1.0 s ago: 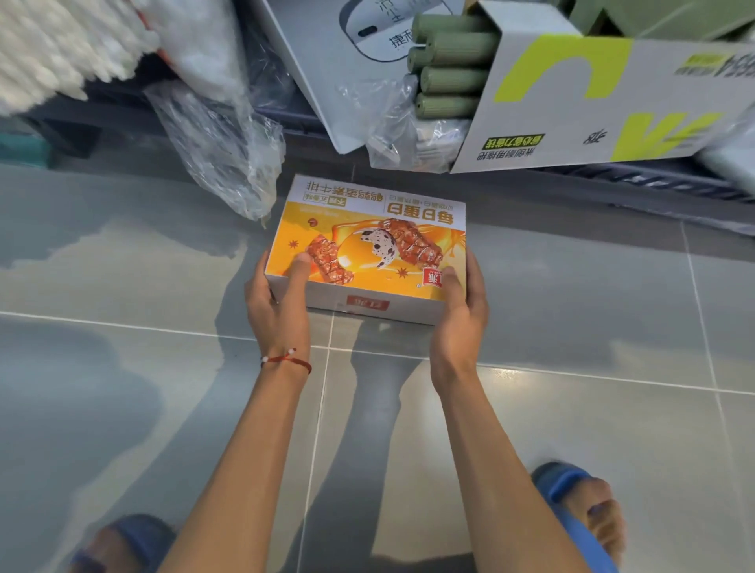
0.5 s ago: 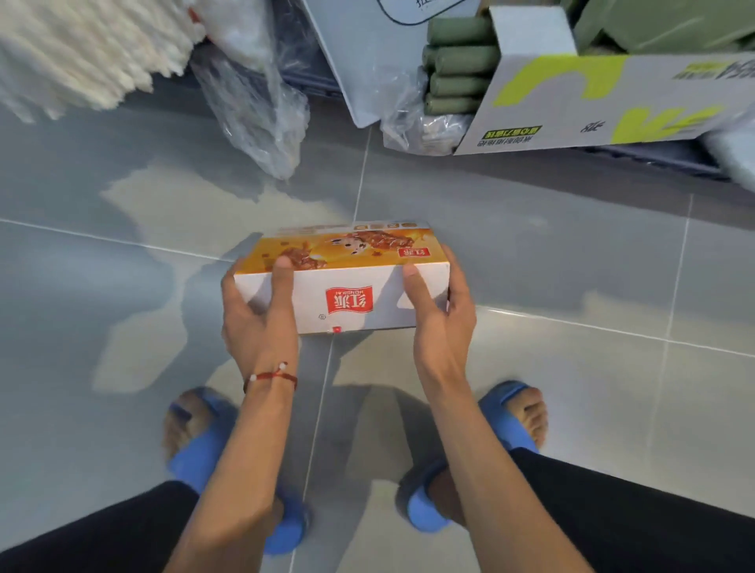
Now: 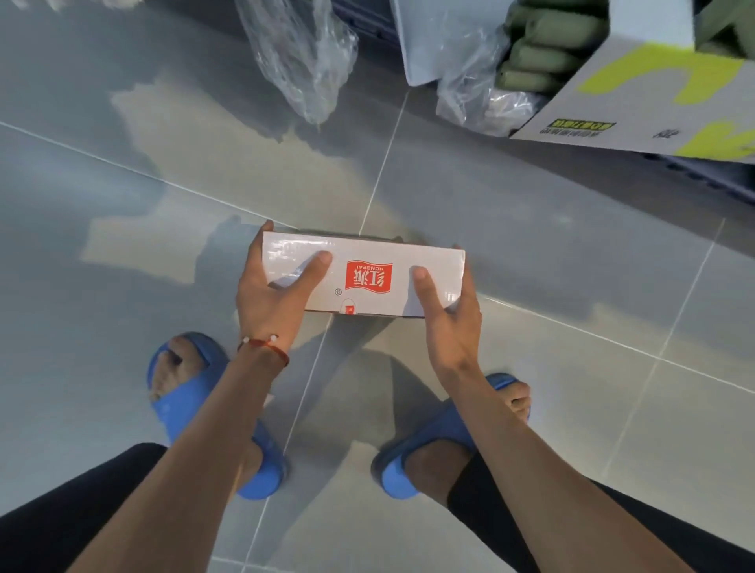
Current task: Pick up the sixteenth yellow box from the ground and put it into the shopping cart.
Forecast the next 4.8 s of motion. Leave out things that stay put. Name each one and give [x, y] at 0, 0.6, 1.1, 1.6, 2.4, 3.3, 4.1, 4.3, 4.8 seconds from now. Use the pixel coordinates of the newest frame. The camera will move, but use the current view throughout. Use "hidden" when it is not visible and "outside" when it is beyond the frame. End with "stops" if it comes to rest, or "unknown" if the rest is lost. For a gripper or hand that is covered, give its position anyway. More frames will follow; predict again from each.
yellow and white snack box: [363, 275] outside hidden hidden hidden hidden hidden hidden hidden

